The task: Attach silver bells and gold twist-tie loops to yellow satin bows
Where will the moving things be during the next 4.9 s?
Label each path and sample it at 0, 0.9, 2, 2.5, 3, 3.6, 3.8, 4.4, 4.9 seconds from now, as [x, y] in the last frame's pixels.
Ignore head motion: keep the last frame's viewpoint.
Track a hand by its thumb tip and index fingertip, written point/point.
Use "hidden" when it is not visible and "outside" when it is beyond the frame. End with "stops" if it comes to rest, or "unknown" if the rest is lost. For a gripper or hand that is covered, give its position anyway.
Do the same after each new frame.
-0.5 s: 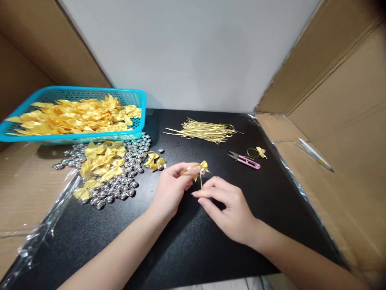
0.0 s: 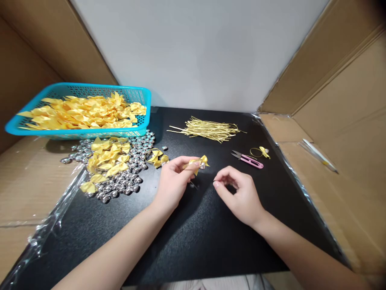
yellow satin bow with silver bell and gold twist tie: [203, 163] [220, 159] [208, 168] [207, 171] [209, 174] [211, 175] [210, 175] [208, 176] [205, 179]
left hand: [202, 164]/[201, 162] [219, 166]/[208, 164] [204, 173]/[203, 174] [203, 176]/[203, 174] [205, 178]/[206, 177] [207, 179]/[209, 179] [206, 178]/[208, 179] [209, 176]/[206, 167] [203, 174]/[207, 181]
right hand: [212, 186]/[213, 189] [242, 149]/[239, 143] [215, 176]/[209, 175] [224, 175]/[213, 175] [215, 177]/[208, 177] [214, 178]/[212, 182] [214, 177]/[211, 180] [215, 176]/[213, 181] [212, 179]/[210, 182]

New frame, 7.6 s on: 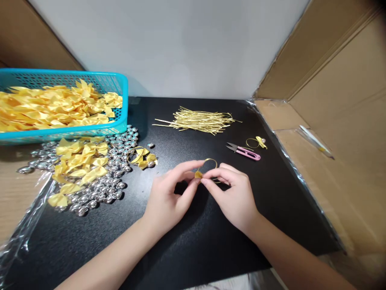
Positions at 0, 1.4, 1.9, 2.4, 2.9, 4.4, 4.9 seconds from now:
left hand: [197, 181]/[202, 167] [198, 179]/[199, 178] [200, 181]/[207, 174] [198, 181]/[209, 182] [197, 176]/[202, 174] [197, 173]/[199, 169] [197, 174]/[200, 170]
right hand: [205, 179]/[201, 181] [207, 177]/[203, 178] [207, 178]/[205, 181] [207, 180]/[207, 182] [220, 176]/[221, 188] [205, 179]/[207, 188] [205, 180]/[207, 189]

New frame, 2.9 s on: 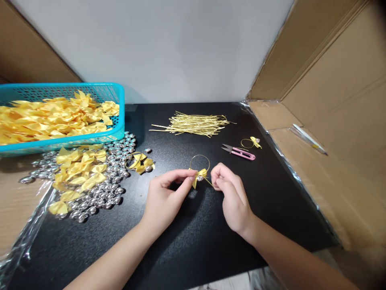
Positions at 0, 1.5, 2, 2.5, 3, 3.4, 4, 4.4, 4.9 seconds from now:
right hand: [214, 177]/[216, 188] [200, 181]/[202, 189] [200, 182]/[202, 190] [200, 181]/[201, 190] [200, 179]/[198, 188] [198, 181]/[198, 190] [198, 176]/[199, 188] stops

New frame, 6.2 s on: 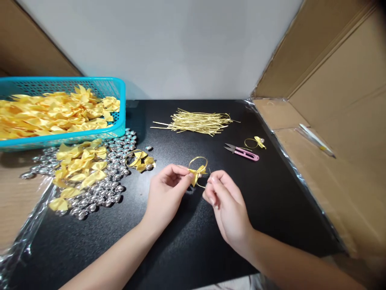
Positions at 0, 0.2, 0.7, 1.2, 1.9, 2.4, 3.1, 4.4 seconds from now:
yellow satin bow with silver bell and gold twist tie: [198, 173] [197, 174] [199, 171] [201, 173] [197, 174] [204, 177] [215, 176] [187, 178]
left hand: [195, 175]/[190, 178] [195, 174]/[189, 172] [198, 177]/[191, 177] [198, 178]/[191, 179] [198, 186]/[198, 192] [204, 187]/[205, 181] [177, 173]/[179, 181] [198, 178]/[199, 183]
right hand: [212, 176]/[211, 188] [224, 175]/[220, 188] [199, 184]/[200, 193] [210, 179]/[209, 189] [210, 178]/[212, 188] [204, 179]/[203, 186] [220, 167]/[212, 174] [196, 184]/[197, 185]

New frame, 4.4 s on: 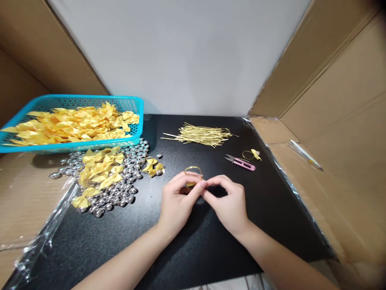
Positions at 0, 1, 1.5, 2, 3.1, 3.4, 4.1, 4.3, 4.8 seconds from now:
yellow satin bow with silver bell and gold twist tie: [193, 182] [207, 181] [200, 186] [207, 186] [211, 189] [209, 188] [207, 190] [207, 189] [208, 186]
left hand: [203, 182]/[203, 186] [204, 186]/[199, 186] [204, 186]/[191, 189] [208, 190]/[205, 188] [209, 194]/[210, 187] [207, 193]/[204, 191] [207, 191]/[203, 188] [203, 190]/[205, 188] [207, 194]/[210, 192]
right hand: [201, 188]/[202, 188] [223, 170]/[220, 175] [206, 188]/[209, 186] [211, 189]/[214, 185] [214, 196]/[217, 188] [211, 192]/[215, 187] [209, 189]/[210, 182] stops

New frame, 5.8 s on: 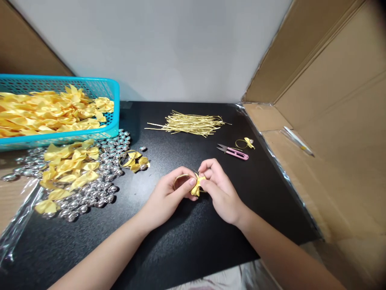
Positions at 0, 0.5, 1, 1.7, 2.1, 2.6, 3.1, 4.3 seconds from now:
yellow satin bow with silver bell and gold twist tie: [197, 184] [196, 186] [193, 178] [195, 178] [192, 180] [193, 178] [192, 178] [189, 176]
left hand: [200, 181]/[197, 185] [199, 180]/[198, 184] [193, 174]/[192, 179] [192, 180]/[193, 184] [188, 180]/[192, 184] [187, 181]/[190, 182] [187, 179]/[189, 181] [185, 177]/[186, 180]
right hand: [199, 180]/[201, 176] [198, 180]/[200, 178] [209, 172]/[208, 173] [210, 172]/[204, 172] [204, 173]/[194, 170] [205, 177]/[199, 182] [206, 178]/[200, 185] [214, 168]/[214, 173]

